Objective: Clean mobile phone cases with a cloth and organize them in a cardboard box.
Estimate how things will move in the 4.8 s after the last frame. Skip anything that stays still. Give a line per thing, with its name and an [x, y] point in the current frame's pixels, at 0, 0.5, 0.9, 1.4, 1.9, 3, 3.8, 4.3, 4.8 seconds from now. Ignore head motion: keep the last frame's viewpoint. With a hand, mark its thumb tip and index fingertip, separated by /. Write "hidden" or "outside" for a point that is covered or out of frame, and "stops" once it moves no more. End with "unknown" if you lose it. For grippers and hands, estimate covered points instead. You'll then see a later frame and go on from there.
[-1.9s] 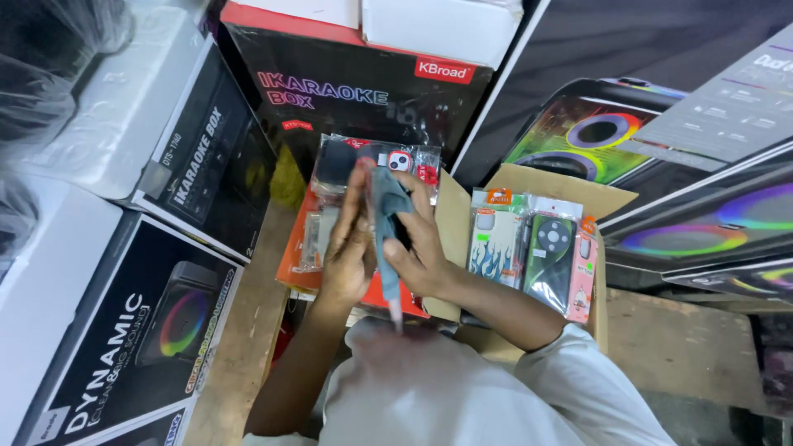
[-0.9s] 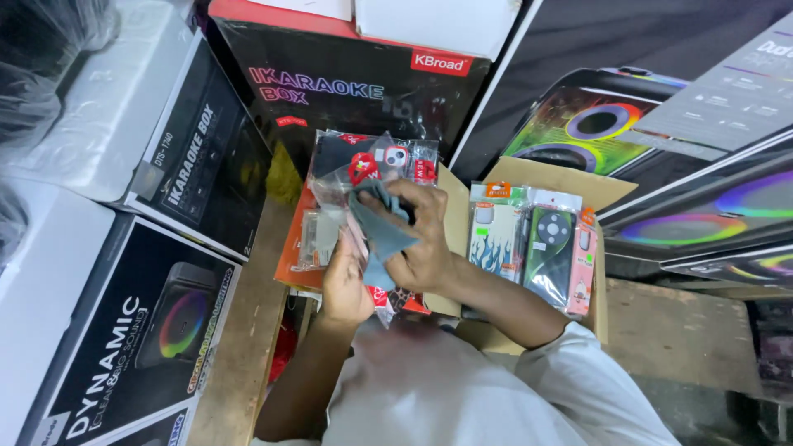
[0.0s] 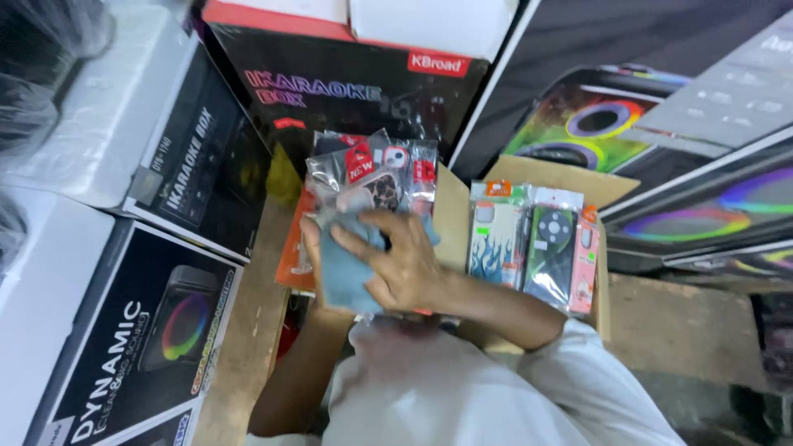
blue-grey cleaning cloth: [351, 258] [368, 235] [404, 213] [393, 261] [357, 266] [335, 243] [352, 160] [371, 169] [371, 169]
packaged leopard-print phone case: [372, 223] [362, 247] [356, 245] [333, 227] [333, 221] [363, 243] [326, 281] [437, 245] [562, 273]
left hand: [303, 228]/[354, 219] [316, 219]/[360, 213] [296, 222]/[338, 200] [282, 205]/[326, 183] [277, 210]/[334, 191] [306, 228]/[344, 220] [299, 284]/[307, 268] [425, 253]/[398, 211] [540, 288]/[555, 251]
right hand: [363, 275]/[333, 232] [382, 234]/[357, 197] [413, 207]/[389, 174] [402, 272]/[376, 241] [371, 276]/[346, 249] [354, 240]/[331, 229] [366, 170]/[368, 155] [457, 261]/[472, 206] [573, 294]/[604, 259]

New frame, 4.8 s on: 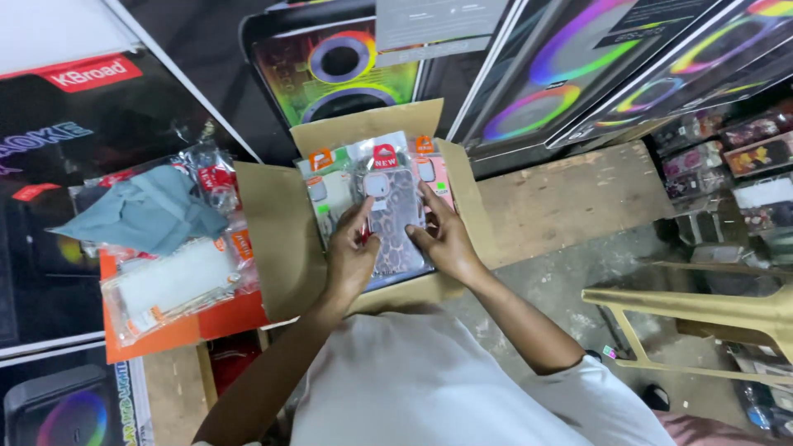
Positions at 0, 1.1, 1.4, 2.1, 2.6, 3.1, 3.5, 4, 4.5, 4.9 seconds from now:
blue-grey cleaning cloth: [146, 213] [146, 213] [94, 243] [86, 271] [89, 304] [87, 303] [76, 287] [113, 282] [113, 272] [81, 310]
packaged leopard-print phone case: [390, 217] [377, 204] [336, 215] stops
bunch of packaged clear phone cases: [176, 282] [176, 282] [158, 303] [30, 331] [131, 334] [143, 340] [148, 335] [126, 340] [161, 332] [154, 341]
left hand: [377, 242]/[372, 200] [241, 262]/[221, 234] [198, 322]/[156, 271] outside/[49, 299] [94, 336]/[130, 290] [107, 353]/[145, 306] [110, 351]/[160, 298] [47, 348]/[108, 289] [107, 337]/[166, 293] [137, 322]/[155, 304]
right hand: [409, 231]/[423, 183] [296, 209]/[278, 174] [123, 246]/[74, 228] [57, 311]/[66, 301] [75, 309]/[35, 313] [64, 312]/[6, 315] [44, 308]/[27, 300] [88, 304]/[84, 294] [85, 295]/[74, 283] [26, 374]/outside

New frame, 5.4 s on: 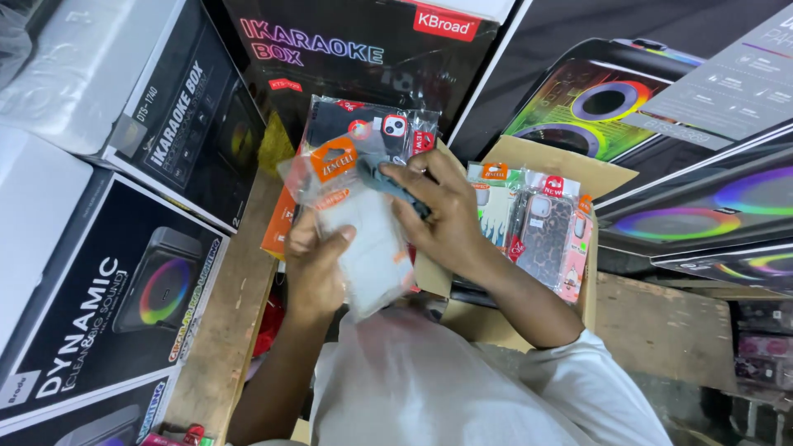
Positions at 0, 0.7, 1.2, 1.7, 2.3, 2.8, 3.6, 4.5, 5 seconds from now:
blue-grey cleaning cloth: [390, 181] [335, 243] [357, 237] [338, 201] [388, 177] [367, 206] [342, 200] [361, 188] [374, 187]
bunch of packaged clear phone cases: [359, 235] [365, 224] [370, 236] [372, 255] [360, 244] [368, 235] [373, 243] [369, 253] [364, 255]
left hand: [354, 233]/[336, 193] [318, 228]/[351, 232] [306, 211]/[353, 215] [332, 236]/[356, 220] [316, 217]/[359, 208] [307, 205]/[352, 201] [316, 213]/[356, 209] [329, 223]/[368, 214] [320, 226]/[370, 220]
right hand: [390, 193]/[382, 168] [342, 261]/[340, 251] [356, 255]/[342, 249] [349, 217]/[337, 207] [393, 184]/[389, 183] [375, 217]/[374, 213] [351, 213]/[356, 208] [362, 194]/[360, 188] [379, 197]/[374, 195]

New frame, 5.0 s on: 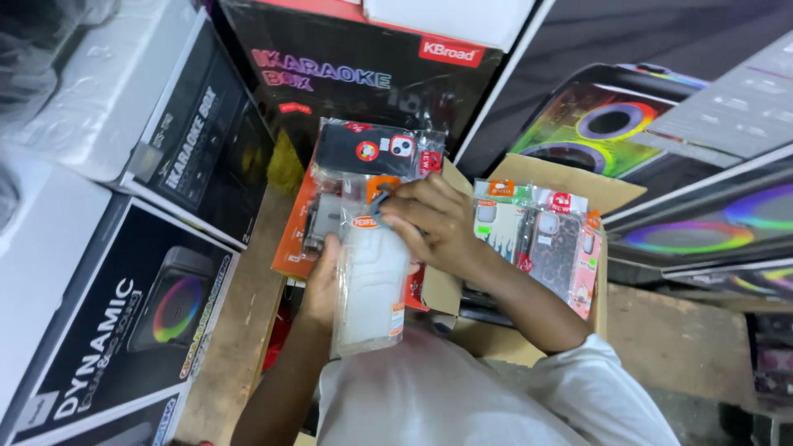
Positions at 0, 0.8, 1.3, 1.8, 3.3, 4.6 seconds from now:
blue-grey cleaning cloth: [382, 204] [418, 217] [392, 220] [387, 238] [391, 297] [417, 253]
bunch of packaged clear phone cases: [370, 270] [369, 278] [382, 287] [355, 273] [349, 227] [327, 197]
left hand: [327, 241]/[377, 235] [347, 296]/[366, 256] [361, 291]/[382, 261] [310, 235]/[345, 227] [299, 187]/[333, 171] [257, 208]/[293, 170]
right hand: [386, 214]/[381, 212] [418, 233]/[411, 224] [391, 240]/[386, 232] [389, 257]/[383, 247] [374, 314]/[373, 312] [406, 258]/[405, 240]

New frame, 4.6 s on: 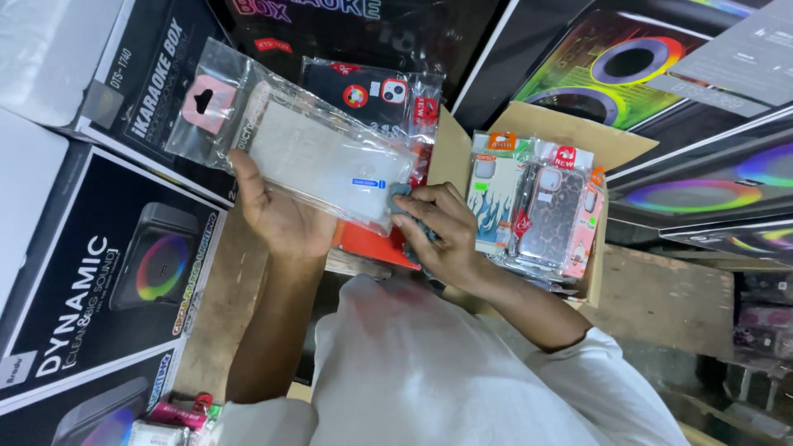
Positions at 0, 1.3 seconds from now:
blue-grey cleaning cloth: [406, 211] [368, 163]
bunch of packaged clear phone cases: [310, 151] [296, 208]
left hand: [233, 163]/[270, 120] [231, 215]/[244, 184]
right hand: [395, 216]/[394, 197] [369, 140]/[371, 124]

